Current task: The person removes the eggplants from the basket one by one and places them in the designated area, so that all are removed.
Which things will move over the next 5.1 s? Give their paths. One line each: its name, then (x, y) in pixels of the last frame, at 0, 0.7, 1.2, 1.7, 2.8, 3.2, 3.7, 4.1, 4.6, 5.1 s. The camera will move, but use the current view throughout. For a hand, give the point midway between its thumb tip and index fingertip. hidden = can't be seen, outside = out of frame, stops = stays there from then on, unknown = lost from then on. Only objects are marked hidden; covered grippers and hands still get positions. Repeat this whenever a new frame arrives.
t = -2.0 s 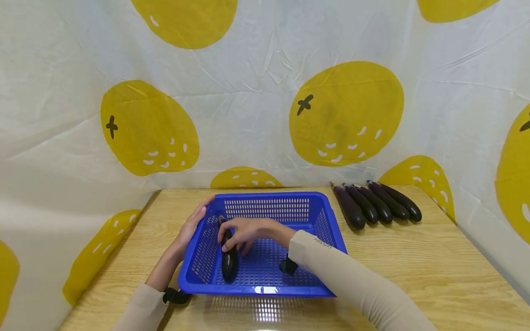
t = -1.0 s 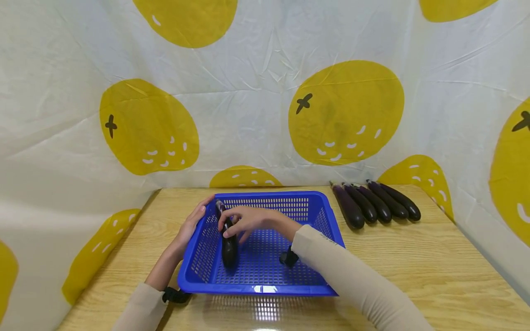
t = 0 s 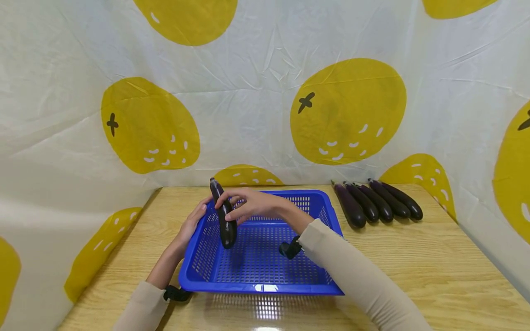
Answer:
dark purple eggplant: (224, 215) (226, 204) (227, 196) (236, 189) (273, 181) (290, 180) (310, 181) (320, 185) (332, 188) (344, 190)
right hand: (226, 215) (227, 204) (230, 197) (239, 192) (278, 186) (298, 185) (319, 185) (330, 190) (342, 193) (354, 195)

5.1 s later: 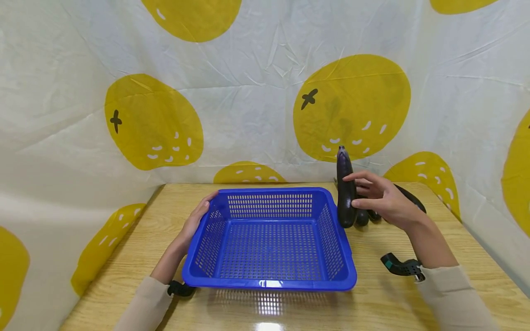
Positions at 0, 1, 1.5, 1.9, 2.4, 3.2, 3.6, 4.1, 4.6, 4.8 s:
dark purple eggplant: (346, 188) (392, 184) (409, 181) (419, 178) (425, 179) (432, 183) (430, 193) (426, 200) stops
right hand: (356, 192) (400, 188) (416, 183) (425, 181) (431, 183) (445, 185) (447, 196) (443, 202) stops

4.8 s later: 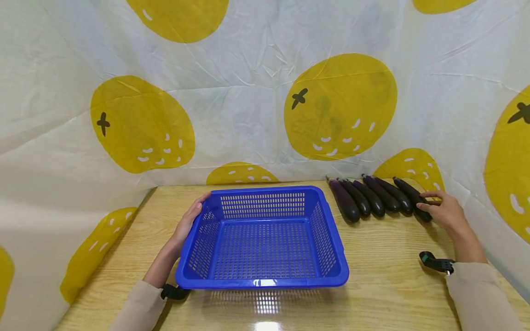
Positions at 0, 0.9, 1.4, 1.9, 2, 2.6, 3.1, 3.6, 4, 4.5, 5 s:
dark purple eggplant: (344, 200) (344, 200) (344, 200) (344, 200) (344, 200) (344, 200) (334, 200) (333, 199) (337, 200) stops
right hand: (429, 199) (429, 202) (427, 204) (425, 202) (425, 203) (381, 191) (342, 213) (338, 212) (339, 213) (344, 214) (344, 215)

